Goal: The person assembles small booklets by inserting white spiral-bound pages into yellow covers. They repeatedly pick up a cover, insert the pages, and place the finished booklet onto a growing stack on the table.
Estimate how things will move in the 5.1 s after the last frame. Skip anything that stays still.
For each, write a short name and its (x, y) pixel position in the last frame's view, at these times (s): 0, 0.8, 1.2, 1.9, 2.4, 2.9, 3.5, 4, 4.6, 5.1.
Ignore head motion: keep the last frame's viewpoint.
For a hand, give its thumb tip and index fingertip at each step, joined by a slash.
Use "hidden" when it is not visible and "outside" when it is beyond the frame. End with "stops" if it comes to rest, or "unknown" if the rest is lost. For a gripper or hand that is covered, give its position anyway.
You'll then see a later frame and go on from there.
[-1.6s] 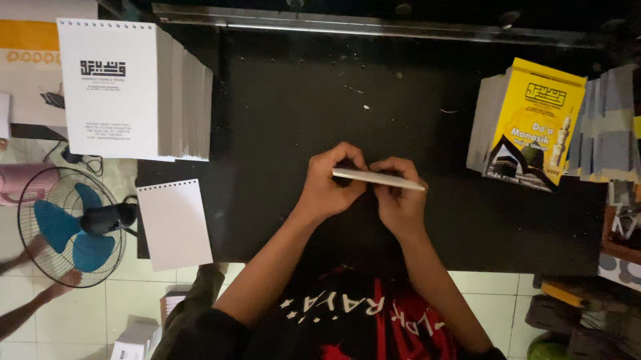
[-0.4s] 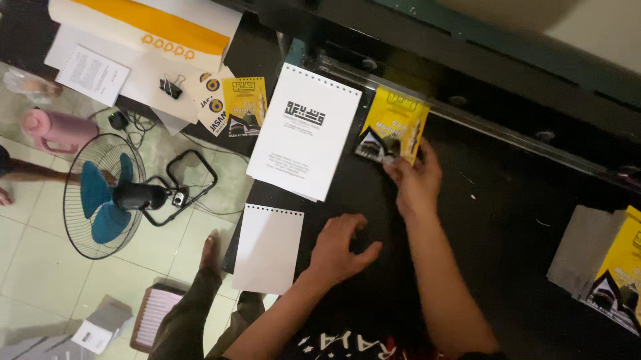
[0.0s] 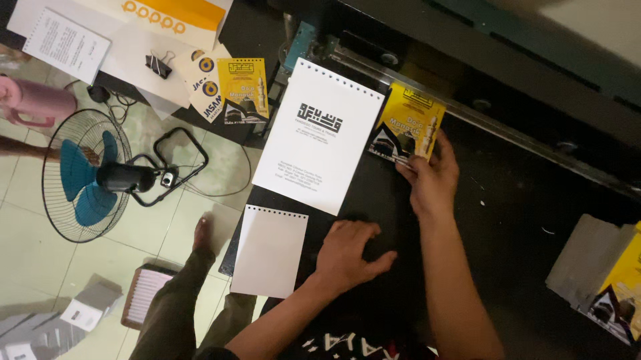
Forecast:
yellow booklet cover bundle: (409, 124) (412, 116) (404, 188) (368, 256) (362, 260) stops
left hand: (394, 252)/(380, 231) (386, 253)/(368, 241) (382, 247)/(364, 216) (370, 304)/(342, 280) (554, 349)/(555, 321) outside outside outside outside outside
right hand: (411, 158)/(437, 132) (409, 159)/(427, 124) (404, 234)/(435, 203) (499, 328)/(496, 311) outside outside outside outside outside outside

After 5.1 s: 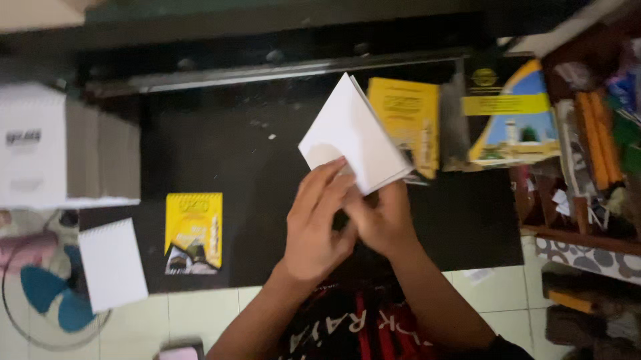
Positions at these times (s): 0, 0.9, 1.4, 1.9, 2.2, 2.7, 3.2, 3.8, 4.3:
mosque-print cover bundle with white backs: (355, 137) (310, 202) (314, 203) (268, 177) (215, 169) (184, 118) (191, 106) stops
left hand: (358, 208)/(353, 177) (288, 205)/(280, 186) (299, 202)/(286, 200) (268, 203)/(263, 192) (208, 189)/(208, 179) (177, 218)/(171, 210) (174, 200)/(171, 198) (171, 197)/(168, 198) (157, 214)/(154, 215)
right hand: (344, 191)/(343, 169) (311, 208)/(315, 198) (308, 202)/(312, 202) (290, 211)/(305, 178) (232, 197)/(244, 158) (186, 142)/(209, 115) (188, 125)/(212, 99) stops

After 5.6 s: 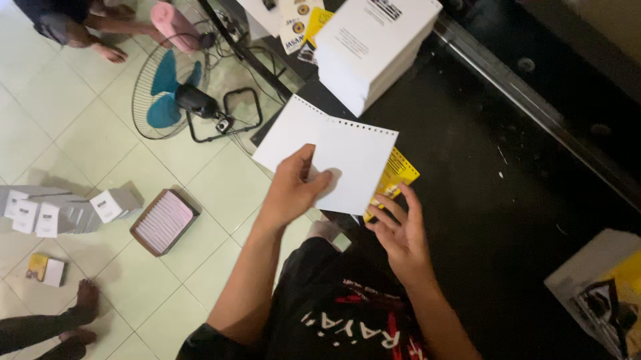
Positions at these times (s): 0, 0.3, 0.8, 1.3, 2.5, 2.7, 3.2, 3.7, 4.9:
mosque-print cover bundle with white backs: (350, 167) (310, 144) (303, 141) stops
mosque-print cover bundle with white backs: outside outside outside outside outside outside outside outside (550, 251)
left hand: (330, 175)/(330, 165) (291, 150)/(284, 131) (431, 253)/(439, 223) outside outside outside outside outside (569, 257)/(590, 244)
right hand: (380, 226)/(401, 188) (405, 236)/(408, 215) outside outside outside outside outside outside outside

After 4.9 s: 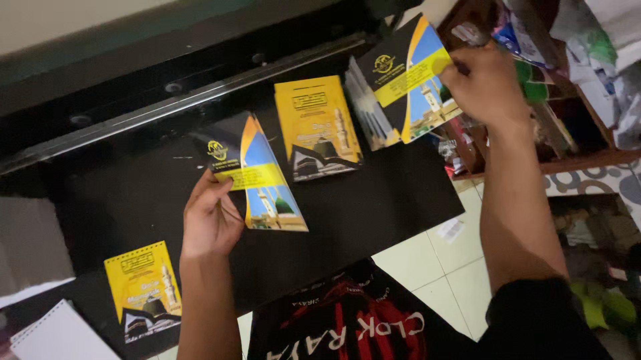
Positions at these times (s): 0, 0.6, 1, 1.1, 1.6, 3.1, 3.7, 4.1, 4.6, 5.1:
mosque-print cover bundle with white backs: (250, 175) (225, 232) (228, 216) (208, 221) (110, 289) (99, 166) (103, 164) (145, 213) (135, 329) outside
mosque-print cover bundle with white backs: (414, 80) (392, 92) stops
left hand: (229, 186)/(231, 160) (221, 243)/(215, 232) (208, 246)/(162, 229) (210, 262)/(142, 225) (41, 347)/(35, 250) (39, 294)/(93, 261) (21, 322)/(94, 275) (30, 327)/(72, 296) outside/(78, 313) outside
right hand: (447, 72)/(441, 71) (242, 243)/(236, 212) (244, 230)/(243, 224) (235, 234)/(236, 228) (164, 286)/(161, 238) (93, 186)/(111, 156) (102, 186)/(117, 155) (144, 247)/(155, 203) (163, 332)/(156, 294) (182, 311)/(177, 300)

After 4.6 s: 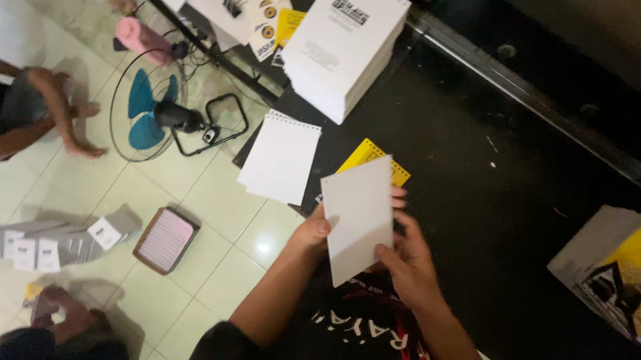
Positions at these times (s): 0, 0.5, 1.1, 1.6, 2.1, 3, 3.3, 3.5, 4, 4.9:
mosque-print cover bundle with white backs: (358, 218) (256, 184) (290, 162) stops
mosque-print cover bundle with white backs: outside outside outside outside outside outside outside outside (523, 273) (509, 222)
left hand: (328, 223)/(377, 183) (216, 189)/(277, 136) (270, 146)/(246, 127) (446, 224)/(453, 199) outside outside outside (610, 287)/(632, 274) (515, 266)/(525, 252) (544, 273)/(547, 181)
right hand: (376, 247)/(389, 214) (392, 247)/(390, 231) (447, 259)/(446, 245) outside outside outside outside outside (504, 264)/(526, 256) (471, 242)/(489, 233)

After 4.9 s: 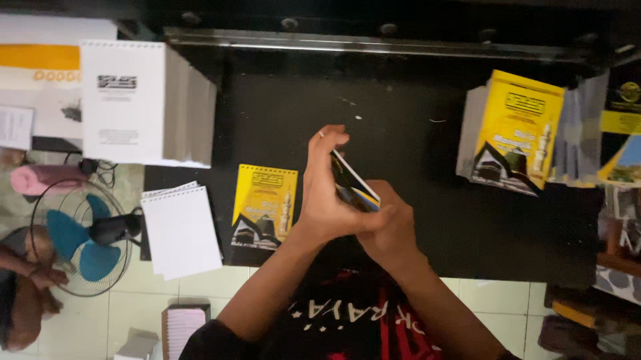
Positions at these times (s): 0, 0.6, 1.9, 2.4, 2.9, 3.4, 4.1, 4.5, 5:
mosque-print cover bundle with white backs: (356, 181) (236, 188) (238, 74) (236, 74) (249, 95) (236, 213) (176, 237) (234, 227) (234, 227)
left hand: (392, 213)/(346, 136) (188, 193)/(234, 120) (225, 202)/(270, 182) (218, 202)/(276, 190) (188, 224)/(246, 205) (212, 246)/(247, 201) (211, 238)/(163, 244) (357, 246)/(350, 216) (640, 152)/(593, 128)
right hand: (353, 209)/(363, 191) (307, 215)/(311, 174) (262, 103)/(285, 80) (260, 104)/(281, 80) (279, 128)/(300, 101) (304, 235)/(321, 190) (380, 286)/(368, 257) outside outside

